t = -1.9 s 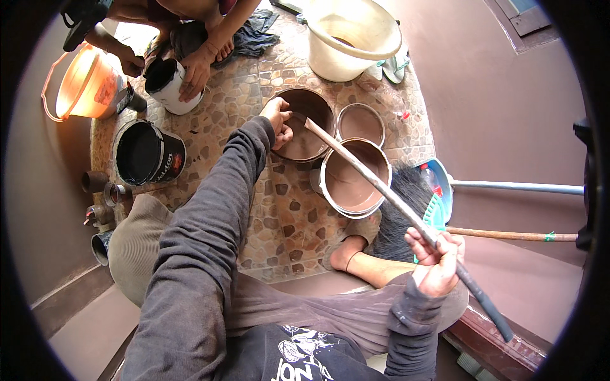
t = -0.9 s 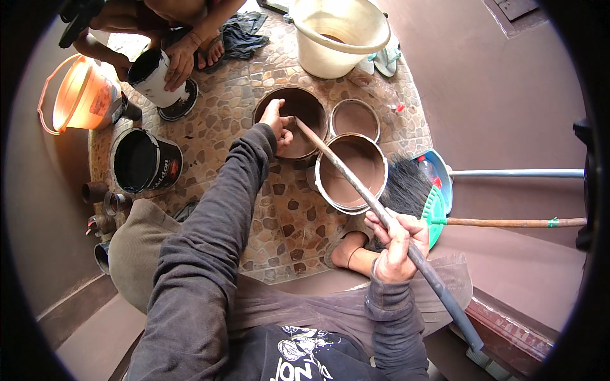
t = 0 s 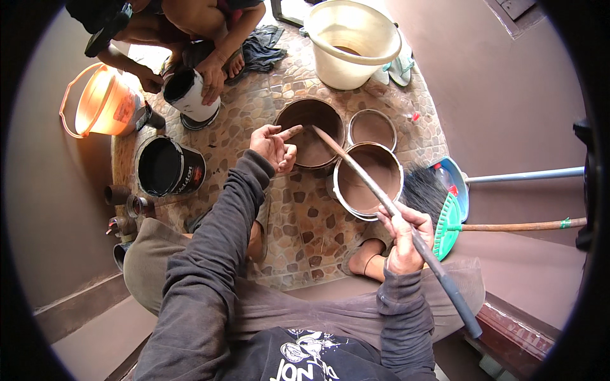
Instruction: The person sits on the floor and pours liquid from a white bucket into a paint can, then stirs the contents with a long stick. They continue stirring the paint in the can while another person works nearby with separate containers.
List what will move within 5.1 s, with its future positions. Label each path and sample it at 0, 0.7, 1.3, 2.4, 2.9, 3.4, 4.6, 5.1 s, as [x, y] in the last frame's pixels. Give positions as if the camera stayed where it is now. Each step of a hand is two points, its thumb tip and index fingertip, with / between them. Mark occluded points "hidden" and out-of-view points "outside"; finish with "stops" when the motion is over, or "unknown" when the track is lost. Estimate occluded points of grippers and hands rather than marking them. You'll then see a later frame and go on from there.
long stirring stick with dark grip: [393, 210] [387, 213] [389, 204] [413, 209] [387, 217] [384, 217] [373, 237] [376, 233]
left hand: [279, 129]/[301, 128] [314, 175]/[331, 131] [312, 178]/[330, 138] [296, 162]/[305, 135] [293, 155]/[296, 121] [297, 156]/[300, 126] [281, 109]/[295, 122] [284, 112]/[299, 129]
right hand: [399, 217]/[404, 209] [386, 221]/[391, 216] [408, 218]/[410, 212] [449, 238]/[451, 231] [393, 232]/[396, 226] [377, 221]/[376, 214] [388, 277]/[386, 271] [378, 250]/[376, 246]

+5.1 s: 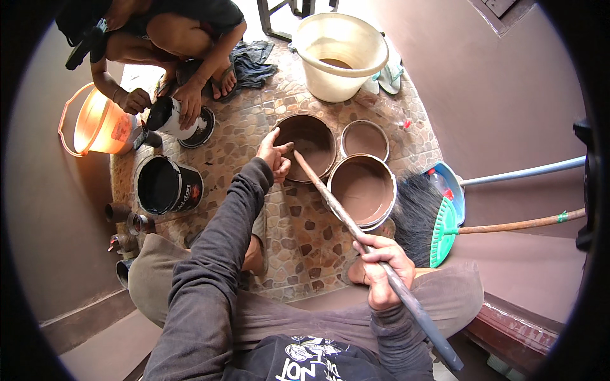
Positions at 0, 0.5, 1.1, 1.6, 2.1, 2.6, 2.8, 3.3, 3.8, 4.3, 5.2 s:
long stirring stick with dark grip: [368, 246] [375, 233] [392, 218] [400, 221] [401, 226] [365, 244] [361, 243] [378, 228] [395, 223] [403, 227] [397, 211]
left hand: [276, 130]/[292, 145] [309, 198]/[323, 152] [315, 194]/[328, 152] [297, 181]/[310, 144] [293, 173]/[302, 144] [282, 171]/[291, 137] [283, 176]/[292, 139] [307, 195]/[320, 152] [299, 188]/[312, 148] [288, 180]/[300, 148] [281, 156]/[285, 146]
right hand: [370, 262]/[369, 258] [376, 248]/[376, 244] [425, 253]/[425, 246] [442, 265]/[442, 256] [439, 268]/[438, 259] [365, 263]/[368, 262] [362, 259]/[362, 260] [385, 248]/[389, 253] [422, 255]/[431, 254] [437, 264]/[445, 262] [440, 234]/[441, 228]

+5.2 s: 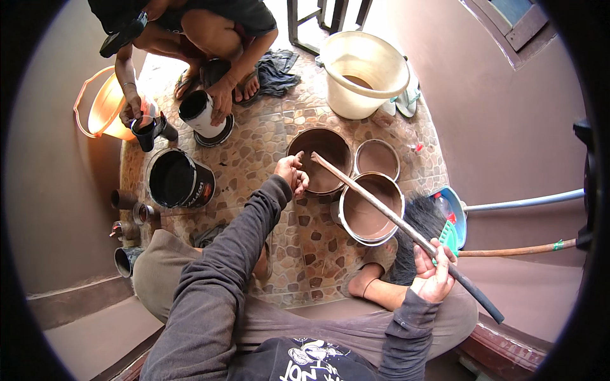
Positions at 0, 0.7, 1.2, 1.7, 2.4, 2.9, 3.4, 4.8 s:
long stirring stick with dark grip: [405, 227] [401, 226] [405, 230] [397, 245] [378, 253] [382, 256] [386, 164] [378, 149]
left hand: [298, 164]/[302, 154] [325, 192]/[334, 155] [311, 181]/[317, 152] [291, 151]/[304, 152] [294, 146]/[309, 158] [297, 145]/[305, 160] [304, 192]/[303, 160] [280, 211]/[295, 175]
right hand: [443, 251]/[444, 246] [439, 250]/[436, 248] [446, 261]/[443, 255] [422, 272]/[429, 272] [385, 271]/[395, 275] [395, 277]/[404, 282] [365, 161]/[368, 163] [353, 151]/[360, 154]

